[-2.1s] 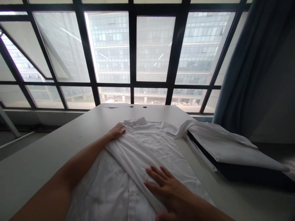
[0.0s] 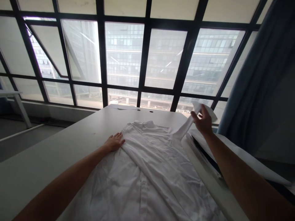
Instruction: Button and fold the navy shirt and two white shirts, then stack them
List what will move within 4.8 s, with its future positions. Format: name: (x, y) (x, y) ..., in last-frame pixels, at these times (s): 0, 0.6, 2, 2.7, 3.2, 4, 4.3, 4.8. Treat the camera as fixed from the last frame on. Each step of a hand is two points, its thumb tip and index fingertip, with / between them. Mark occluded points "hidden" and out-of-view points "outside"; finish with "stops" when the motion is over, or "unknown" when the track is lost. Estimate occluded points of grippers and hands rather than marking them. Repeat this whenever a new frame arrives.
white button-up shirt: hidden (138, 178) (139, 175) (143, 169) (147, 176) (146, 161) stops
left hand: (125, 140)/(124, 135) (123, 159)/(121, 154) (111, 177)/(123, 164) (137, 197)/(146, 174) (145, 205)/(151, 188) (150, 161)/(152, 150) (148, 154)/(150, 145) (132, 133)/(133, 130)

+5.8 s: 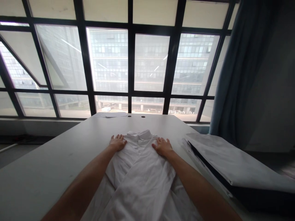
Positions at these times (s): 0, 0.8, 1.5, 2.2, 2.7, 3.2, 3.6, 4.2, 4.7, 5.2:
white button-up shirt: (141, 175) (138, 175) (137, 163) (138, 164) (145, 171) (153, 171) (146, 171) (138, 172) stops
left hand: (126, 141)/(125, 136) (125, 147)/(122, 141) (135, 155)/(136, 148) (89, 174)/(82, 170) (104, 173)/(101, 175) (143, 197)/(134, 203) (129, 197)/(132, 180) (128, 206)/(133, 186) (128, 207)/(132, 186) outside/(137, 188)
right hand: (153, 144)/(156, 139) (151, 147)/(155, 141) (138, 155)/(141, 147) (183, 171)/(189, 164) (190, 177)/(190, 178) (191, 177)/(187, 173) (175, 175)/(171, 165) (146, 187)/(141, 174) (137, 201)/(140, 192) (144, 209)/(143, 181)

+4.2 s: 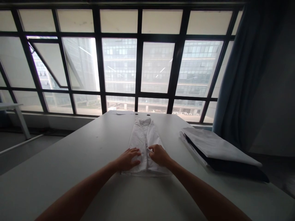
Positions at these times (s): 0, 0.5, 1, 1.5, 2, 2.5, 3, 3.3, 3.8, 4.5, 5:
white button-up shirt: (146, 146) (146, 146) (146, 145) (146, 159) (145, 158) (145, 157) (149, 161) (150, 159) (147, 157) (148, 154) (149, 154)
left hand: (140, 163)/(142, 155) (140, 163)/(142, 155) (143, 167)/(145, 155) (149, 178)/(153, 161) (144, 188)/(152, 171) unknown
right hand: (151, 153)/(148, 148) (146, 158)/(147, 157) (150, 163)/(149, 153) (154, 159)/(148, 154) (151, 137)/(150, 134) (153, 130)/(152, 130) (153, 138)/(154, 135) (153, 136)/(151, 132) (138, 146)/(139, 144) stops

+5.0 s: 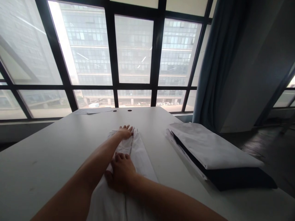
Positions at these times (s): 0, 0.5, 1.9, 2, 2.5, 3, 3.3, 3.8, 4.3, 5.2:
white button-up shirt: (127, 172) (127, 174) (124, 178) (123, 181) (125, 200) (125, 166) (124, 163) (121, 173) (122, 176) (121, 193)
left hand: (134, 132)/(133, 128) (139, 129)/(135, 129) (142, 141)/(140, 134) (141, 141)/(139, 134) (111, 188)/(114, 168) (115, 147)/(119, 141) (124, 168)/(125, 155) (113, 207)/(118, 180) (94, 197)/(106, 180) (86, 192)/(96, 184)
right hand: (104, 172)/(111, 160) (105, 173)/(109, 162) (103, 174)/(108, 159) (103, 178)/(108, 162) (137, 187)/(138, 168) (132, 146)/(135, 139) (126, 158)/(128, 148) (132, 188)/(135, 166) (140, 185)/(139, 168) (145, 171)/(138, 164)

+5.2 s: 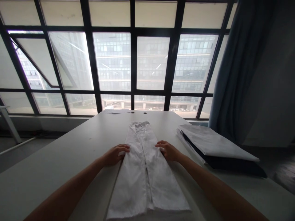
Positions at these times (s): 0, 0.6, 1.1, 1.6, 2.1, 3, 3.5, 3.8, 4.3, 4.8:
white button-up shirt: (144, 161) (144, 168) (139, 149) (139, 154) (140, 154) (140, 155) (147, 161) (147, 163) (145, 162) (143, 164)
left hand: (125, 155)/(130, 153) (127, 173)/(133, 165) unknown
right hand: (160, 151)/(155, 147) (163, 175)/(154, 163) (150, 145)/(153, 150) (152, 140)/(153, 141) (155, 145)/(158, 145) (143, 160)/(142, 149) (138, 175)/(142, 162) (147, 162)/(148, 153) (151, 153)/(153, 144) (145, 141)/(147, 137)

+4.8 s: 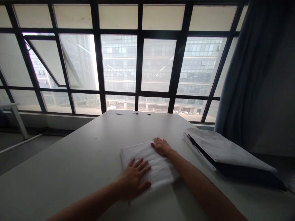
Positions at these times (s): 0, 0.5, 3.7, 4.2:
white button-up shirt: (150, 168) (150, 167) hidden (229, 148)
left hand: (152, 186)/(154, 168) (130, 155)/(130, 149) (140, 169)/(136, 158) (148, 150)/(143, 144)
right hand: (152, 144)/(153, 140) (158, 149)/(159, 144) unknown

